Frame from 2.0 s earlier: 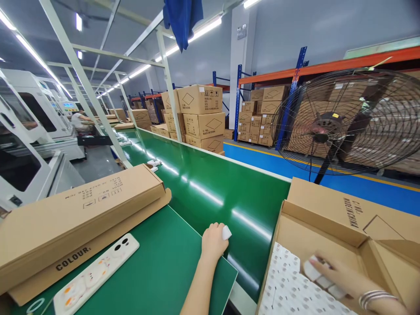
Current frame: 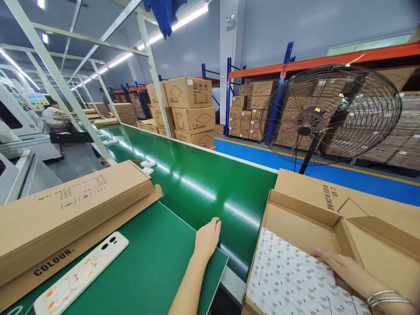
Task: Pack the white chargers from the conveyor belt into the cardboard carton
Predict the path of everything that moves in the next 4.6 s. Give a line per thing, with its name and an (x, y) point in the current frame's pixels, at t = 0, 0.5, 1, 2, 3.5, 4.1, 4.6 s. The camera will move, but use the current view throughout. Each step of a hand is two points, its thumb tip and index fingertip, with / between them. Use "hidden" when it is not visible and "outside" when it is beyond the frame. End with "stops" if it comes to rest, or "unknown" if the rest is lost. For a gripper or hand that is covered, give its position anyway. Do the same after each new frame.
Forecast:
left hand: (219, 222)/(220, 222) (219, 224)/(221, 226) (219, 225)/(221, 226) (219, 225)/(221, 227) (219, 226)/(221, 227) (219, 225)/(221, 227) (218, 227)/(220, 231)
right hand: (317, 249)/(311, 250) (324, 239)/(317, 234) (303, 242)/(298, 255) (312, 233)/(297, 243) (287, 237)/(279, 238) (286, 236)/(287, 252) (286, 237)/(278, 240)

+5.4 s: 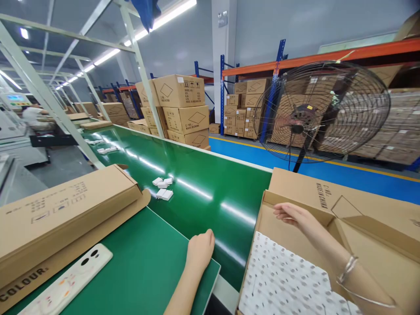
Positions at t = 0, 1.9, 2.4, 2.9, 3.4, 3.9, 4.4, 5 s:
pair of white chargers: (165, 194) (147, 207) (196, 227) (336, 284) (355, 269) (353, 285) hidden hidden
bunch of three white chargers: (163, 183) (163, 183) (163, 183) (163, 183) (163, 183) (163, 183) (163, 183) (194, 209)
right hand: (283, 206)/(275, 210) (170, 210)/(170, 205) unknown

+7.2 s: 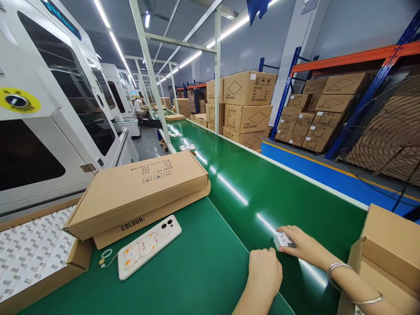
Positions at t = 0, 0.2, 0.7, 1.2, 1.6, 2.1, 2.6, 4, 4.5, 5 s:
bunch of three white chargers: (283, 240) (287, 244) outside hidden hidden hidden (402, 314) hidden hidden hidden
right hand: (281, 248)/(276, 233) (282, 250)/(277, 235) (369, 280)/(345, 280) outside outside outside (386, 293)/(365, 289) (394, 298)/(365, 294) (391, 295)/(372, 306) (400, 294)/(370, 297)

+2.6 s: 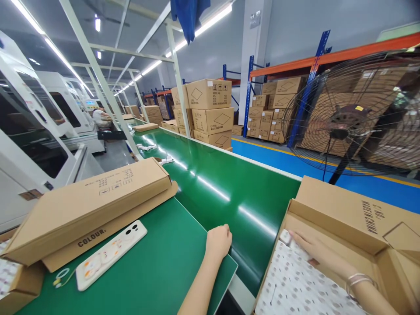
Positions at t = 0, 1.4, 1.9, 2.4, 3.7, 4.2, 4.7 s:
right hand: (291, 231)/(287, 235) (294, 233)/(285, 238) (292, 231)/(287, 244) (298, 229)/(288, 239) (288, 240)/(286, 245) (288, 239)/(288, 246) (287, 240)/(284, 241)

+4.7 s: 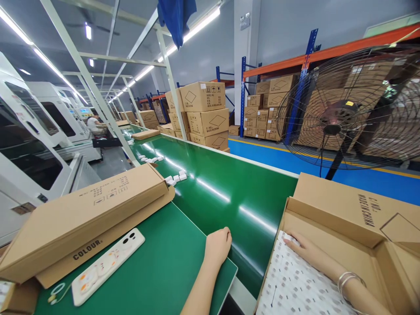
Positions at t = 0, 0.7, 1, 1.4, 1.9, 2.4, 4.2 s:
right hand: (285, 239)/(282, 240) (284, 239)/(280, 239) (284, 239)/(281, 238) (282, 237)/(281, 239) (282, 238)/(281, 238) (282, 237)/(281, 236) (209, 200)/(205, 196)

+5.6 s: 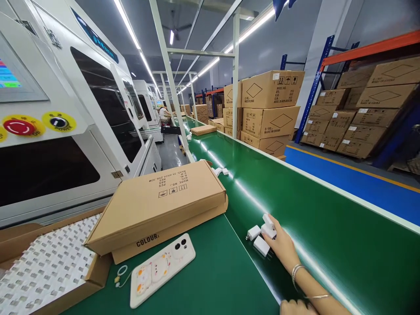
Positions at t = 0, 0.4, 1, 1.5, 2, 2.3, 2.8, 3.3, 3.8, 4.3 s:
bunch of three white chargers: (268, 227) outside hidden hidden hidden hidden hidden hidden hidden hidden
pair of white chargers: (258, 240) (258, 240) (258, 240) (258, 240) outside outside outside outside hidden hidden
right hand: (265, 232)/(269, 215) outside/(344, 284) unknown

